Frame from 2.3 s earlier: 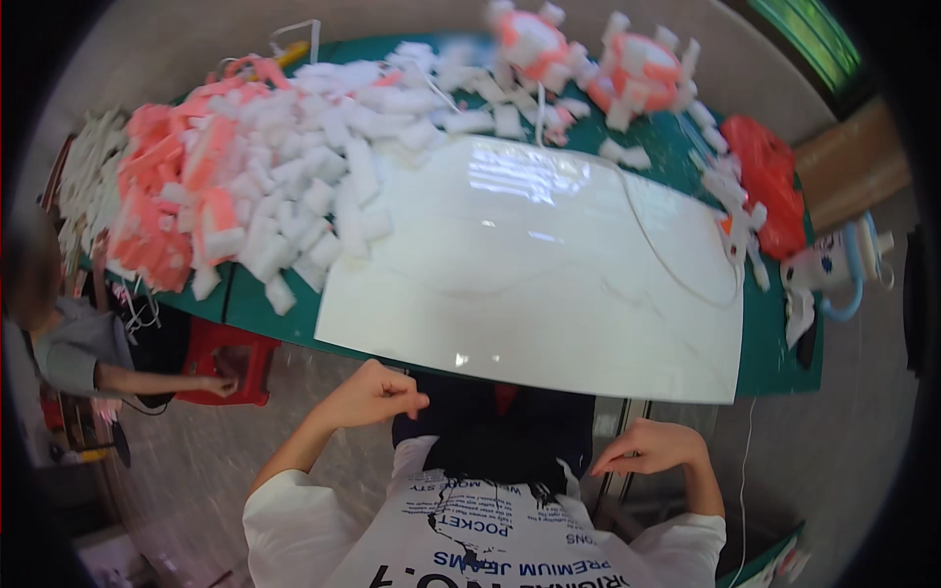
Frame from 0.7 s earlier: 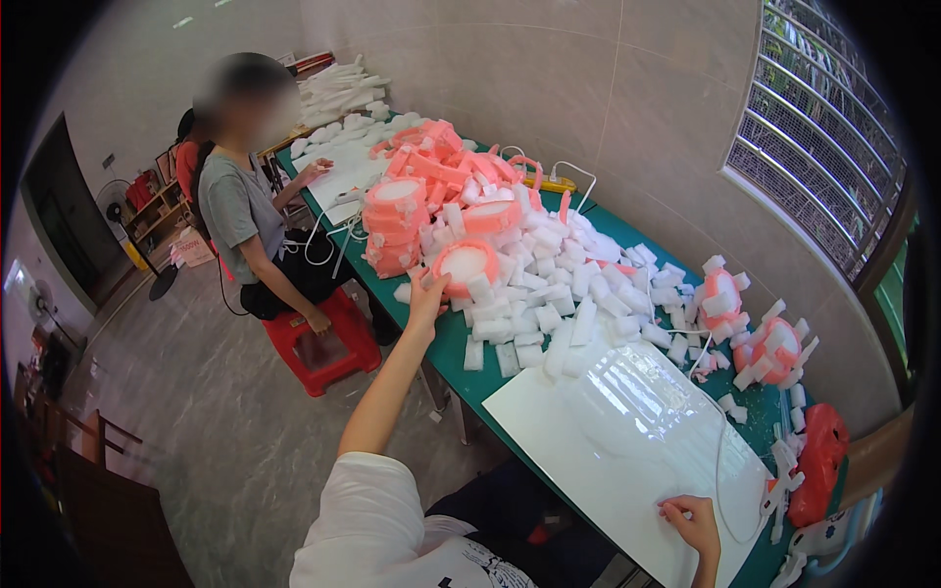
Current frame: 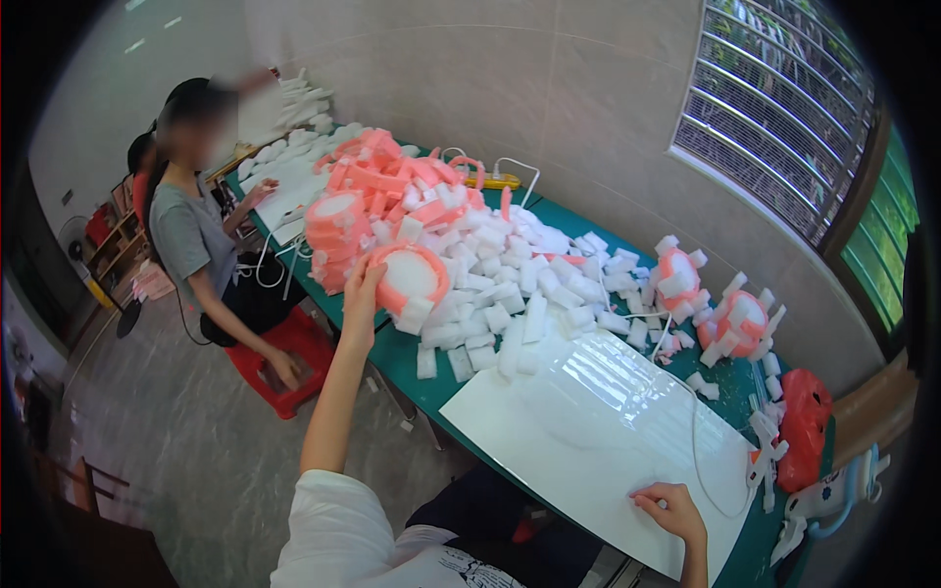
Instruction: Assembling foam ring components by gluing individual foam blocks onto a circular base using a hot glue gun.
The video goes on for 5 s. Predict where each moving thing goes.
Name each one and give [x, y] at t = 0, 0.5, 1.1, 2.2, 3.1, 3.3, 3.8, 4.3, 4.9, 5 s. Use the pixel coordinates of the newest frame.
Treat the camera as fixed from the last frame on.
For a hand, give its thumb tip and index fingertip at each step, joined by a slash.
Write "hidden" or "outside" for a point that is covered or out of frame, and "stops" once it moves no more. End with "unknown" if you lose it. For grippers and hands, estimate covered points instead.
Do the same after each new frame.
pink foam ring with white base: [407, 279] [562, 370] [602, 423] [602, 423] [644, 409] [659, 393] stops
white hot glue gun: [765, 448] [765, 448] [765, 448] [765, 448] [765, 448] [765, 448] [762, 444] [771, 454] [703, 445] [699, 441]
left hand: [381, 266]/[384, 254] [530, 364]/[533, 328] [525, 514]/[551, 475] unknown
right hand: [639, 500]/[634, 497] [639, 483]/[632, 476] [633, 503]/[629, 496] [628, 509]/[623, 500] [641, 479]/[647, 459] [729, 473]/[742, 463] [750, 461]/[759, 460] [753, 467]/[753, 464] [681, 467]/[685, 452] [674, 465]/[675, 454]

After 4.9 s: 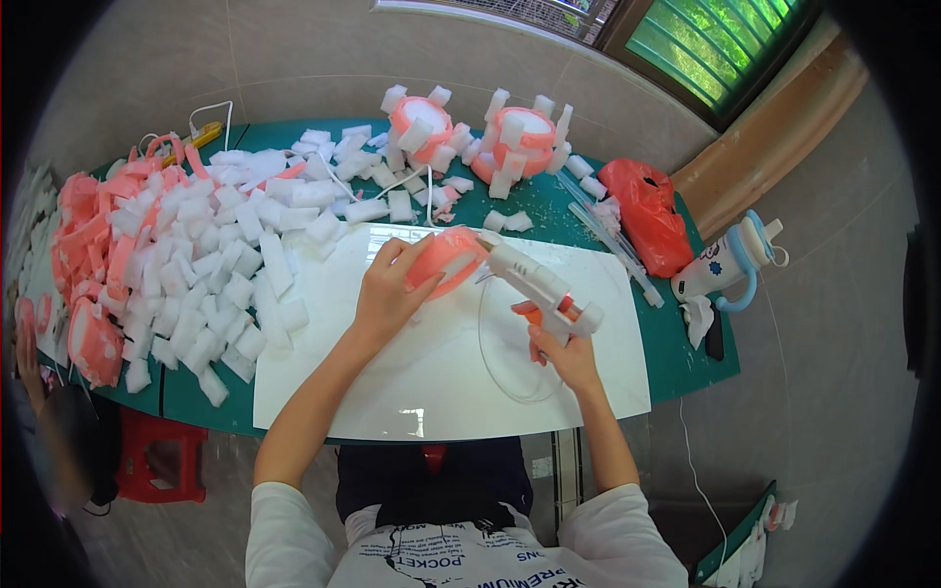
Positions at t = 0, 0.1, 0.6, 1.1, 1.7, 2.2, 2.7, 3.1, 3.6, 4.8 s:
white hot glue gun: [541, 290] [534, 288] [532, 284] [531, 287] [534, 288] [536, 290] [537, 290] [591, 291] [627, 248] [626, 255]
right hand: [530, 325]/[525, 306] [521, 326]/[515, 313] [518, 325]/[520, 321] [518, 332]/[514, 314] [521, 330]/[520, 318] [523, 335]/[523, 326] [524, 334]/[524, 322] [581, 320]/[583, 305] [619, 265]/[621, 261] [221, 354]/[197, 345]

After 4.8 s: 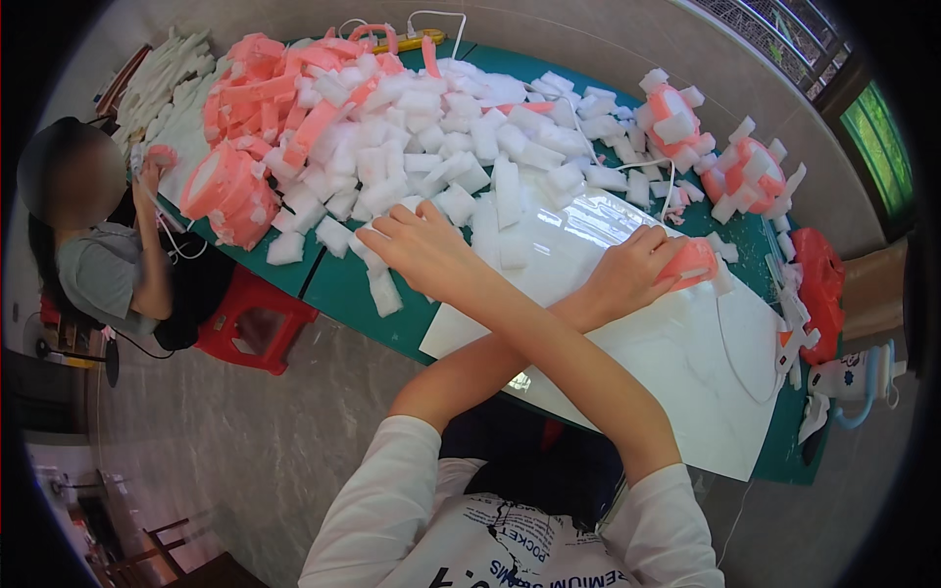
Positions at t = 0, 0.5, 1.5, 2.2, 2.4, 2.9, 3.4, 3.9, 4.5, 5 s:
pink foam ring with white base: [685, 263] [690, 264] [672, 268] [669, 267] [670, 274] [664, 270] [666, 277] [675, 282] [680, 273] [679, 270]
white foam block: [369, 247] [498, 185] [710, 256] [703, 253] [706, 255] [701, 260] [706, 272] [704, 268] [695, 270] [694, 267]
left hand: [671, 283]/[684, 243] [667, 276]/[677, 239] [664, 283]/[676, 242] [663, 283]/[681, 240] [665, 286]/[698, 240] [663, 282]/[696, 241] [663, 287]/[694, 249] [671, 284]/[704, 255] [659, 279]/[695, 251] [659, 278]/[693, 249]
right hand: [401, 260]/[377, 240] [515, 191]/[497, 168] [701, 282]/[716, 254] [697, 283]/[709, 256] [692, 284]/[703, 254] [691, 287]/[702, 256] [695, 304]/[711, 277] [693, 296]/[705, 269] [812, 366]/[816, 361] [781, 358]/[788, 351]

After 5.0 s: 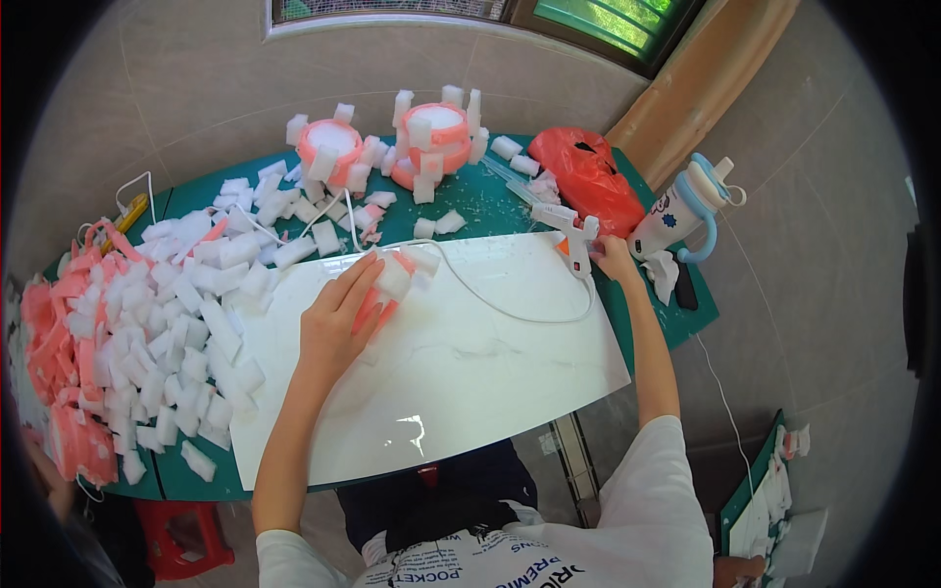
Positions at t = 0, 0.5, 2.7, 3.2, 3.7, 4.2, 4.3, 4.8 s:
translucent glue stick: hidden hidden [708, 271] [671, 290] [680, 273] [684, 272] [683, 270] [680, 262]
right hand: [590, 256]/[593, 245] [592, 245]/[597, 241] [669, 217]/[669, 201] [609, 241]/[615, 235] [605, 237]/[610, 232] [610, 234]/[609, 230] [608, 231]/[607, 228] [601, 230]/[604, 225]

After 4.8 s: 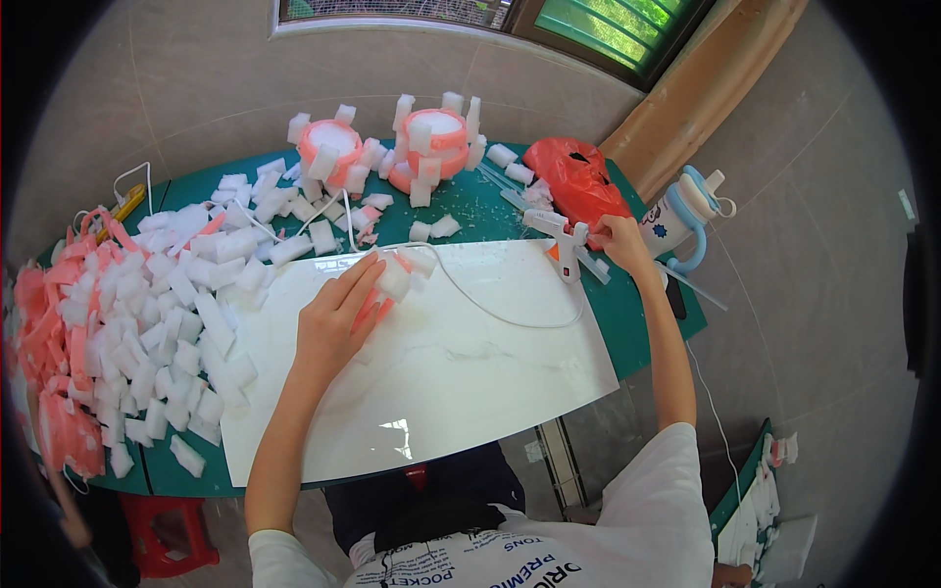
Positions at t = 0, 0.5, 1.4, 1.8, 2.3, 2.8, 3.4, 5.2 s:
translucent glue stick: [670, 270] [669, 272] [663, 288] [653, 284] stops
right hand: [593, 239]/[597, 234] [595, 241]/[596, 232] [599, 232]/[600, 221] [592, 257]/[585, 241] [539, 371]/[543, 345] [539, 390]/[547, 369] [541, 401]/[554, 382] [549, 380]/[544, 347]

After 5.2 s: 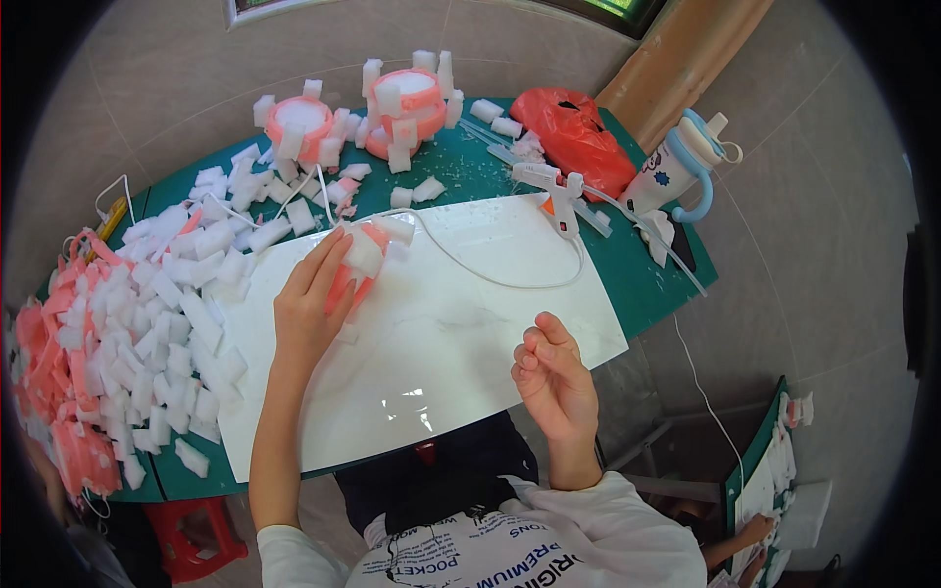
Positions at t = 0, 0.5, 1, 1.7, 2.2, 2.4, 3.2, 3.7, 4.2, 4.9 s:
right hand: [545, 350]/[537, 313] [545, 344]/[537, 312] [543, 339]/[535, 313] [539, 336]/[529, 313] [545, 323]/[525, 304] [546, 323]/[525, 305] [403, 250]/[385, 215] [383, 269]/[354, 239] [381, 274]/[355, 244] [387, 277]/[357, 247]

